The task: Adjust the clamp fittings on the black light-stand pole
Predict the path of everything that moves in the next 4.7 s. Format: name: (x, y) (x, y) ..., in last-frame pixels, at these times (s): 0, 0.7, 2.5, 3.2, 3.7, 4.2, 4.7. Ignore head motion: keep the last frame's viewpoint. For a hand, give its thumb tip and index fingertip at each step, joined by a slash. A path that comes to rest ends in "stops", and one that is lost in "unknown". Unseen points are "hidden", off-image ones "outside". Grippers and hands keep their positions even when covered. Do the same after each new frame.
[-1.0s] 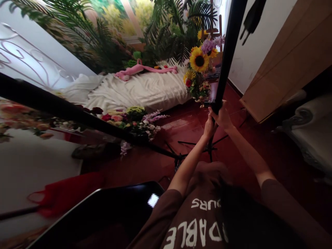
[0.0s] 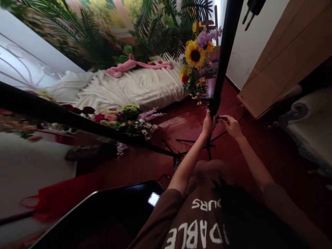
black light stand: (217, 93) (217, 93) (209, 115) stops
black light stand: (93, 127) (93, 127) (73, 116) (90, 115) (94, 117) (94, 117) (77, 116)
left hand: (216, 115)/(213, 112) (216, 115)/(213, 112) (109, 136)/(118, 129) (117, 134)/(127, 131) (119, 134)/(128, 132) (121, 134)/(129, 131) (122, 133)/(129, 131)
right hand: (221, 120)/(220, 117) (222, 116)/(222, 123) (194, 121)/(195, 118) (133, 128)/(140, 138) (141, 129)/(143, 135) (134, 142)/(135, 134) (24, 121)/outside

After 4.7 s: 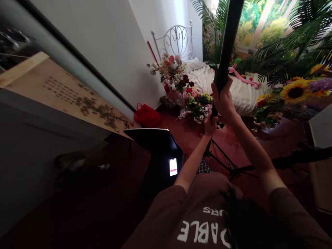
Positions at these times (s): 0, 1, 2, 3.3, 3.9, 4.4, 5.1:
black light stand: (292, 159) (292, 159) (292, 159) (292, 159) (292, 159) (292, 159) (323, 149)
black light stand: (218, 95) (217, 100) (216, 101) (216, 102) (216, 102) stops
left hand: (215, 116)/(215, 117) (214, 117)/(212, 112) (214, 117)/(214, 116) (214, 117)/(215, 116) (214, 118)/(214, 115) (225, 149)/(220, 141) (288, 161)/(288, 156)
right hand: (212, 88)/(216, 72) (211, 113)/(214, 106) (219, 128)/(222, 123) (220, 122)/(220, 118) (223, 122)/(221, 121) (254, 156)/(253, 156) (303, 173)/(289, 171)

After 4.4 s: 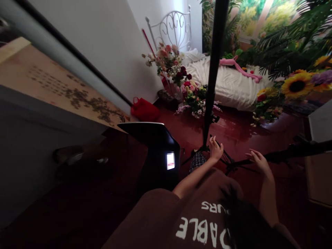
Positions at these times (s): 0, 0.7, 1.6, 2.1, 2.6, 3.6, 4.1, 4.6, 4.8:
black light stand: (288, 153) (323, 144) (324, 143) (330, 144) outside (323, 144) (319, 144) (315, 143) (315, 144)
left hand: (221, 143)/(216, 136) (283, 156)/(283, 151) (283, 157)/(281, 151) stops
right hand: (250, 151)/(249, 151) (298, 168)/(284, 166) (294, 166)/(290, 168) (291, 152)/(295, 149) outside (289, 171)/(292, 162) (288, 168)/(288, 162) unknown

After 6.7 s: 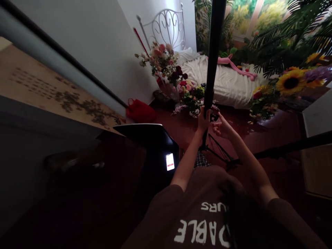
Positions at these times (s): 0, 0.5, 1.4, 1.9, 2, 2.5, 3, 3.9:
right hand: (219, 112)/(214, 124) (212, 119)/(214, 120) (205, 74)/(210, 60) (215, 95)/(214, 89) (213, 113)/(214, 109) (214, 115)/(216, 112) (216, 112)/(216, 114) (215, 111)/(218, 123)

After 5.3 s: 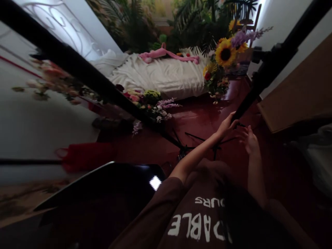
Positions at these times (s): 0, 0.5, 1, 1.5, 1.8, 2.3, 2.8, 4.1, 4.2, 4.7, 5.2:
black light stand: (250, 99) (250, 102) (251, 103) (252, 104) (253, 102) (255, 100) (256, 102) (251, 103) (251, 103) (250, 101) (229, 123)
left hand: (239, 120)/(239, 113) (238, 121)/(237, 118) (238, 120)/(236, 118) (237, 121)/(235, 117) (236, 122)/(235, 117) (236, 121)/(235, 117) (237, 122)/(235, 117) (236, 121)/(234, 116) (236, 121)/(233, 116) (236, 121)/(233, 117) (228, 125)/(228, 122)
right hand: (248, 125)/(240, 128) (244, 121)/(239, 127) (243, 126)/(243, 126) (234, 112)/(237, 108) (236, 101)/(234, 108) (239, 92)/(241, 102) (246, 75)/(264, 60) (246, 126)/(245, 124) (247, 124)/(245, 124) (244, 121)/(242, 120) (234, 130)/(232, 132)

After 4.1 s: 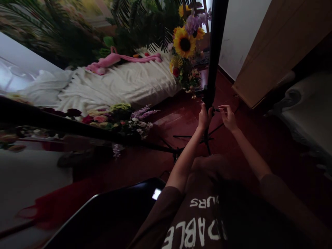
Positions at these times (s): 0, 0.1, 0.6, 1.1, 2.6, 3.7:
black light stand: (211, 84) (212, 84) (211, 82) (199, 110) stops
black light stand: (88, 131) (88, 131) (88, 131) (88, 131) (32, 136) outside
left hand: (211, 107)/(208, 103) (211, 107)/(208, 103) (211, 107)/(208, 104) (204, 113)/(204, 110) (110, 134)/(124, 133) (113, 133)/(124, 132)
right hand: (220, 108)/(219, 107) (220, 107)/(219, 107) (218, 104)/(216, 104) (213, 116)/(212, 119) (136, 128)/(134, 136) outside

